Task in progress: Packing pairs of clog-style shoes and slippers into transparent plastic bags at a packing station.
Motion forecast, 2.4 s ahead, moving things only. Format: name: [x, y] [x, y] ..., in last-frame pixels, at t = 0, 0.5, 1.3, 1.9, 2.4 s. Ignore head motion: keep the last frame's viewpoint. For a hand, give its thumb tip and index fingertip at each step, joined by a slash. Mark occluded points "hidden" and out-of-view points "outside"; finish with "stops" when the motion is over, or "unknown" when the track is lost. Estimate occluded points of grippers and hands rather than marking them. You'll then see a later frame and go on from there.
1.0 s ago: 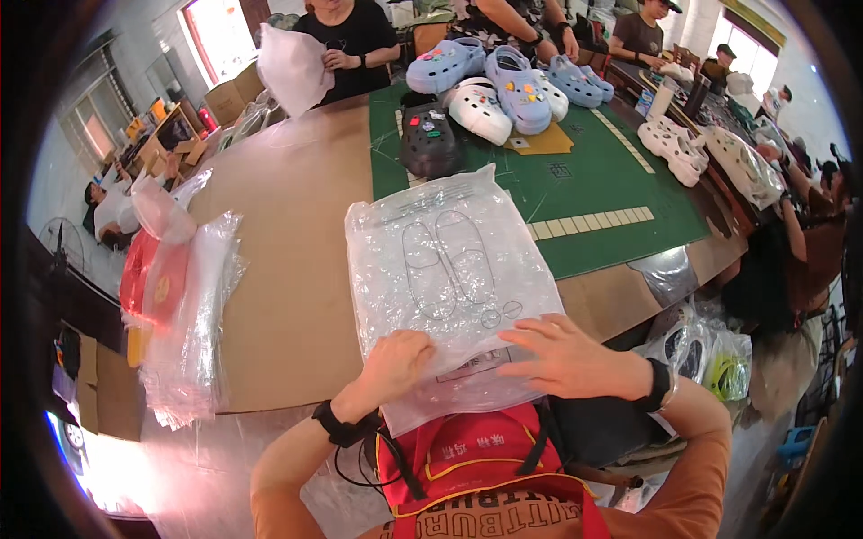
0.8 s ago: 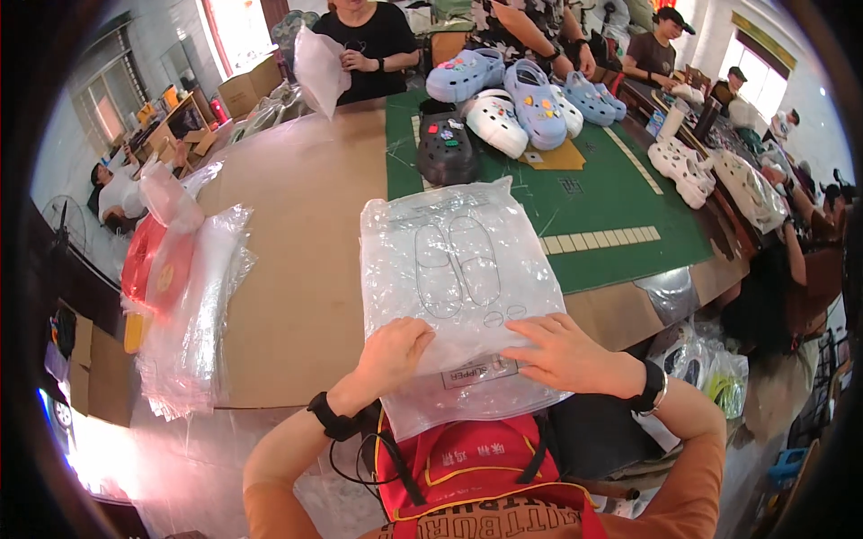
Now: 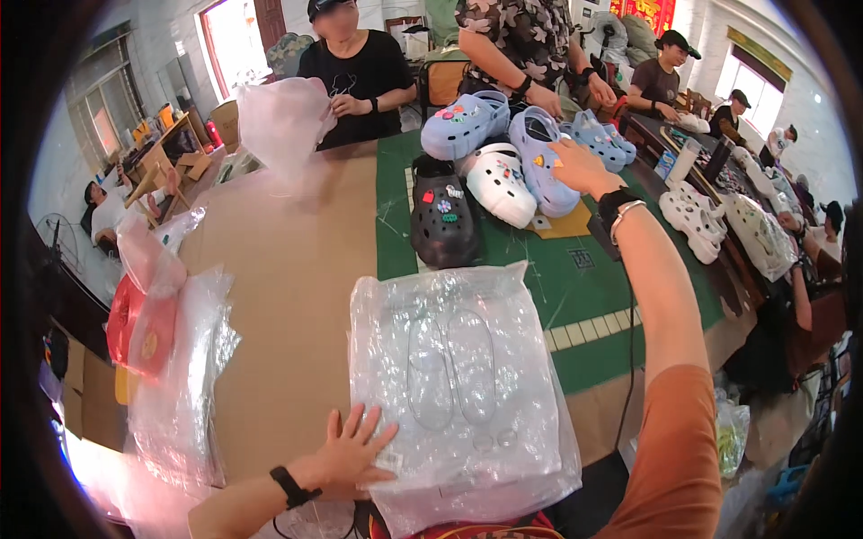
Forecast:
light blue clog with yellow and orange charms: [543, 162] [549, 170] [545, 341] [464, 369] [467, 367]
light blue clog with pink and colorful charms: [465, 124] [465, 124] [465, 124] [588, 238] [607, 274]
left hand: [392, 477]/[394, 428] [395, 482]/[396, 435] [427, 460]/[415, 399] [407, 390]/[396, 368] [402, 394]/[405, 377]
right hand: [555, 172]/[553, 148] [549, 175]/[539, 169] [554, 281]/[551, 265] [559, 274]/[555, 262] [605, 261]/[612, 261]

